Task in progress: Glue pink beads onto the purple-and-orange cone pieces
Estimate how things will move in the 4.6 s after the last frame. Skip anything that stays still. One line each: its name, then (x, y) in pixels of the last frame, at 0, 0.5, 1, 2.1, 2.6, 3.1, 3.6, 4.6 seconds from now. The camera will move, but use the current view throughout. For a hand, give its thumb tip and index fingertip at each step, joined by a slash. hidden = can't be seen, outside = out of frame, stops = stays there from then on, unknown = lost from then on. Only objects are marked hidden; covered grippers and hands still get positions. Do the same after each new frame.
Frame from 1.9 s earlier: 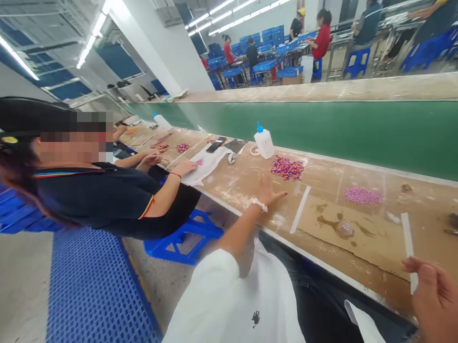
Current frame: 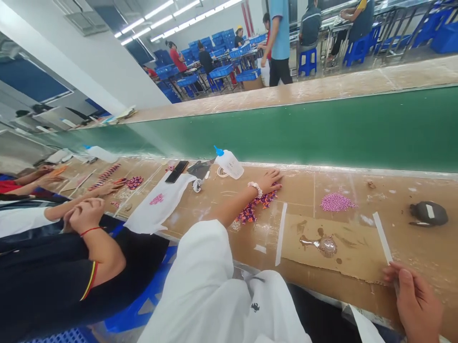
pile of purple-and-orange cone pieces: (258, 202) (252, 216) (248, 226) (244, 224) stops
purple-and-orange cone piece: hidden hidden hidden hidden (312, 200) (287, 202) (294, 201) (319, 221)
thin wooden pick: hidden hidden hidden hidden hidden (348, 217) (358, 204) (330, 219)
left hand: (280, 186)/(283, 176) (265, 226)/(272, 209) (252, 199)/(251, 187) (273, 214)/(273, 215) (312, 204)/(312, 201) (289, 202)/(287, 200) (296, 201)/(297, 200) (320, 222)/(323, 221)

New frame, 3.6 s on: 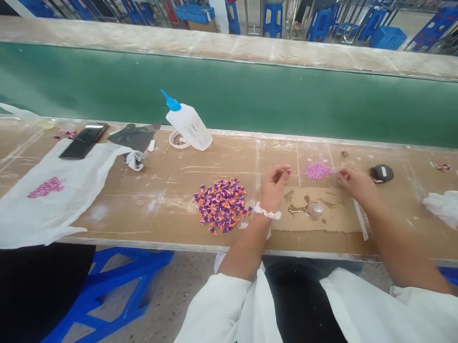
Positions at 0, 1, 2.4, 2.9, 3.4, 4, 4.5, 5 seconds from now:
purple-and-orange cone piece: (288, 171) (314, 189) (327, 201) (326, 202) (327, 203) (327, 201) (306, 178) (304, 181)
thin wooden pick: (335, 172) (323, 186) hidden hidden hidden (330, 203) (322, 208) (322, 206)
left hand: (293, 170)/(289, 170) (316, 190)/(317, 189) (328, 202)/(329, 205) (326, 203)/(327, 205) (324, 205)/(327, 204) (327, 203)/(327, 202) (309, 183)/(308, 176) (310, 184)/(306, 181)
right hand: (341, 178)/(338, 177) (331, 184)/(332, 186) (327, 205)/(328, 200) (324, 205)/(330, 200) (326, 204)/(330, 205) (334, 206)/(337, 207) (326, 210)/(331, 211) (325, 208)/(330, 211)

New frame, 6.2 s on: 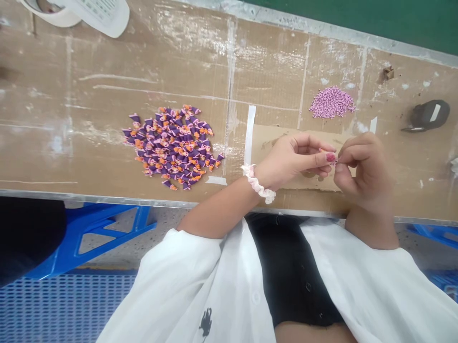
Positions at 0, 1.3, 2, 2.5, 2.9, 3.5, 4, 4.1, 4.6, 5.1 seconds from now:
purple-and-orange cone piece: (332, 158) (261, 98) stops
purple-and-orange cone piece: hidden hidden hidden hidden hidden hidden (296, 122) (297, 121) (293, 120) (308, 127)
thin wooden pick: (336, 163) (341, 141) (333, 122) (342, 117) (337, 118) (294, 111) hidden hidden hidden hidden
left hand: (345, 154)/(331, 153) (214, 132)/(206, 121) (210, 118)/(219, 115) (233, 147)/(224, 138) (235, 149)/(240, 142) (265, 119)/(278, 113) (291, 127)/(297, 129) (293, 124)/(300, 128) (287, 120)/(296, 121) (303, 133)/(309, 130)
right hand: (333, 162)/(340, 169) (345, 140)/(346, 146) (337, 130)/(333, 123) (348, 123)/(342, 122) (344, 125)/(338, 123) (310, 116)/(304, 116) (310, 108)/(305, 111) (314, 106)/(310, 108) (314, 109)/(313, 118) (334, 100)/(338, 106)

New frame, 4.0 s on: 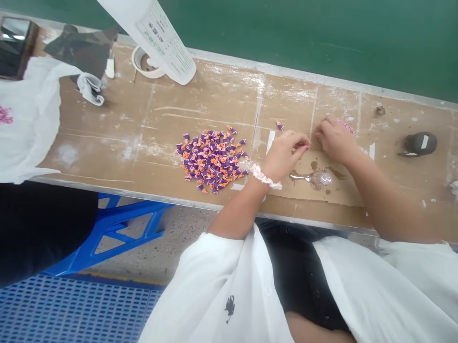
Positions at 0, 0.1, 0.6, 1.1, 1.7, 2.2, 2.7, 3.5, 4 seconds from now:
purple-and-orange cone piece: (307, 144) (308, 143) (305, 142) (316, 148) (340, 173) (342, 172) (339, 169) (327, 154) (316, 146)
thin wooden pick: hidden hidden hidden hidden hidden hidden hidden (336, 170) (325, 177)
left hand: (303, 147)/(308, 149) (304, 145)/(310, 148) (299, 142)/(307, 143) (313, 152)/(317, 150) (346, 175)/(340, 174) (348, 181)/(336, 180) (341, 183)/(335, 183) (335, 160)/(331, 161) (324, 155)/(322, 143)
right hand: (317, 133)/(314, 135) (321, 132)/(318, 133) (321, 134)/(320, 141) (336, 130)/(340, 134) (345, 174)/(345, 174) (339, 180)/(343, 177) (337, 181)/(343, 181) (339, 178)/(341, 182) (329, 180)/(331, 186)

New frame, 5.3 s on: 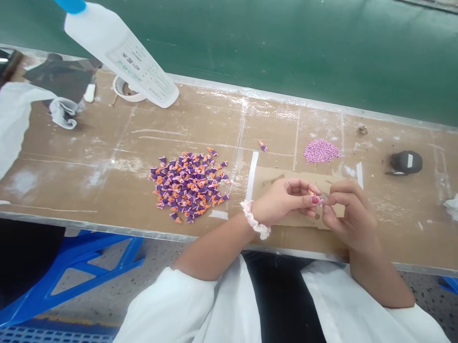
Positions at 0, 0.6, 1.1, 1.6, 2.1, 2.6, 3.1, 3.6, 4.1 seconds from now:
purple-and-orange cone piece: (317, 198) (319, 200) (320, 201) (323, 204) (323, 208) (274, 155) (254, 161) (237, 165) (237, 165)
thin wooden pick: (324, 201) (324, 202) (328, 203) (328, 206) (326, 205) (325, 203) (328, 203) (328, 171) (305, 164)
left hand: (326, 202)/(318, 197) (327, 207)/(317, 198) (324, 206)/(319, 196) (325, 210)/(322, 204) (328, 214)/(322, 209) (277, 157)/(276, 153) (237, 151)/(245, 146) (224, 169)/(226, 167) (262, 156)/(262, 155)
right hand: (324, 201)/(328, 208) (324, 205)/(326, 210) (326, 206)/(334, 211) (323, 208)/(328, 212) (323, 210)/(327, 214) (323, 206)/(338, 214) (326, 209)/(343, 224) (333, 175)/(334, 178) (312, 167)/(308, 166)

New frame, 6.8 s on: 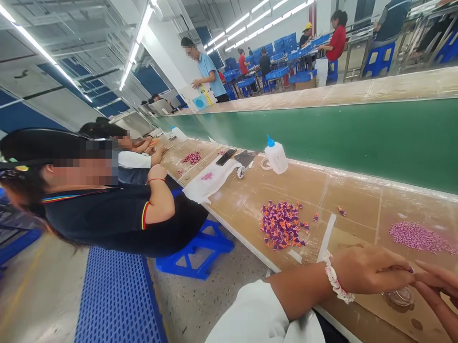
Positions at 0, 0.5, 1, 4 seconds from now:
purple-and-orange cone piece: (413, 272) (413, 270) (421, 279) hidden
left hand: (411, 281)/(402, 272) (412, 280)/(410, 278) (417, 287)/(414, 281) (400, 255)/(401, 246)

